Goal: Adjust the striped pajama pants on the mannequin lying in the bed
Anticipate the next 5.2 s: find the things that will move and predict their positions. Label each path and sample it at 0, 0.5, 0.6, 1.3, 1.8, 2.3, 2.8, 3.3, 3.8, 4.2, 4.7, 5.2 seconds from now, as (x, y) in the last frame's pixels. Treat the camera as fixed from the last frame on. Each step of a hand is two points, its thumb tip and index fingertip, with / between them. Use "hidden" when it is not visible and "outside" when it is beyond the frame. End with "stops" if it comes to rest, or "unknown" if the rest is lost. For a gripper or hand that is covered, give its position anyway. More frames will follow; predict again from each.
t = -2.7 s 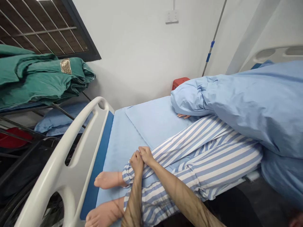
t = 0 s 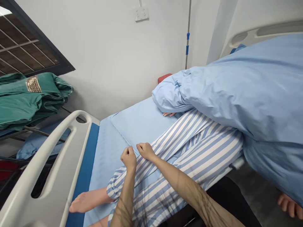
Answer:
left hand: (130, 147)/(131, 155) (139, 146)/(143, 150) (138, 146)/(142, 150) (139, 145)/(144, 150) (141, 140)/(145, 146) (145, 141)/(148, 147) (146, 139)/(148, 146) (153, 134)/(155, 140) (153, 134)/(155, 141) (155, 134)/(156, 140) (156, 125)/(159, 130) (158, 127)/(160, 134)
right hand: (137, 145)/(139, 152) (140, 142)/(142, 149) (139, 142)/(142, 149) (143, 143)/(144, 146) (145, 138)/(148, 144) (145, 135)/(150, 142) (150, 134)/(153, 140) (152, 130)/(156, 136) (149, 119)/(154, 126) (156, 126)/(161, 133) (159, 122)/(162, 129) (158, 120)/(163, 126)

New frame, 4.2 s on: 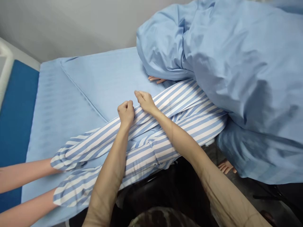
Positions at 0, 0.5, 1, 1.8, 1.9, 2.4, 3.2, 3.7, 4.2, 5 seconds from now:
left hand: (131, 102)/(132, 110) (134, 88)/(137, 97) (138, 94)/(139, 103) (143, 87)/(144, 96) (145, 84)/(146, 94) (150, 91)/(152, 101) (150, 76)/(157, 87) (159, 84)/(162, 92) (159, 84)/(161, 93) (69, 135)/(74, 144)
right hand: (134, 91)/(140, 102) (140, 85)/(142, 97) (138, 81)/(144, 93) (151, 82)/(154, 93) (151, 82)/(154, 93) (150, 79)/(155, 90) (160, 79)/(163, 90) (161, 78)/(162, 89) (169, 72)/(167, 83) (167, 79)/(165, 87)

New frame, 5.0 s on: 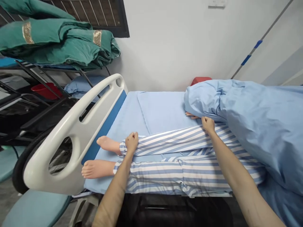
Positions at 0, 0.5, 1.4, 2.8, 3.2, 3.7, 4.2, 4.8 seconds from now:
left hand: (136, 132)/(136, 139) (136, 134)/(138, 139) (138, 127)/(139, 133) (152, 121)/(153, 128) (156, 127)/(157, 133) (157, 128)/(157, 134) (167, 118)/(165, 123) (172, 125)/(174, 131)
right hand: (203, 118)/(200, 123) (142, 129)/(146, 135) (142, 128)/(142, 135) (159, 124)/(159, 131) (159, 124)/(160, 130) (172, 120)/(175, 127) stops

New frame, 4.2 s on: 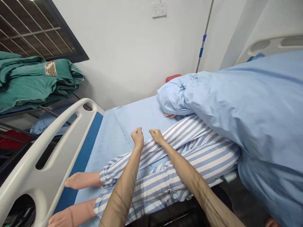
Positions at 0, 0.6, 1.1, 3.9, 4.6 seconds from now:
left hand: (140, 129)/(140, 135) (149, 133)/(153, 138) (150, 132)/(151, 140) unknown
right hand: (150, 131)/(154, 136) (149, 130)/(153, 136) (160, 124)/(164, 129) (172, 115)/(172, 120) (175, 117)/(174, 120)

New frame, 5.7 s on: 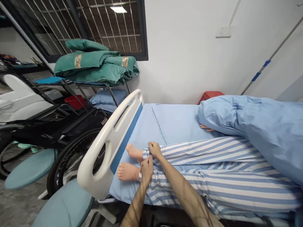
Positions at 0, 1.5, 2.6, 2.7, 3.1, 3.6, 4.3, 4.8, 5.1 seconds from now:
left hand: (151, 157)/(153, 165) (155, 142)/(157, 146) (162, 141)/(163, 146) (162, 141)/(163, 146) (163, 142)/(163, 146) (171, 135)/(172, 141) (173, 139)/(174, 144) (175, 134)/(176, 140) (180, 132)/(182, 138)
right hand: (149, 144)/(150, 150) (163, 137)/(163, 144) (167, 133)/(167, 139) (170, 129)/(171, 136) (174, 138)/(176, 144) (176, 136)/(177, 143) (180, 133)/(181, 139) (181, 136)/(180, 141) (182, 135)/(180, 140)

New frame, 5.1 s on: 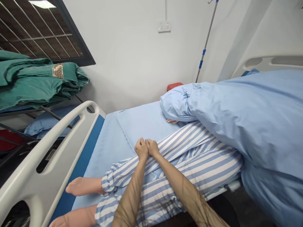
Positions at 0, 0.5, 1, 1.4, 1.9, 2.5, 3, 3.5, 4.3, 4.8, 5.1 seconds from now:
left hand: (140, 139)/(144, 144) (144, 143)/(147, 146) (144, 143)/(147, 147) (149, 131)/(151, 136) (156, 137)/(158, 140) (157, 137)/(159, 141) (160, 130)/(163, 134) (162, 132)/(165, 136) (162, 127)/(165, 131) (169, 128)/(172, 132) (168, 128)/(172, 133)
right hand: (146, 140)/(146, 146) (146, 132)/(148, 139) (156, 135)/(156, 141) (156, 133)/(156, 140) (157, 133)/(157, 139) (163, 130)/(166, 136) (164, 128)/(166, 135) (162, 129)/(163, 134) (170, 126)/(171, 132) (171, 125)/(171, 131) (173, 122)/(173, 128)

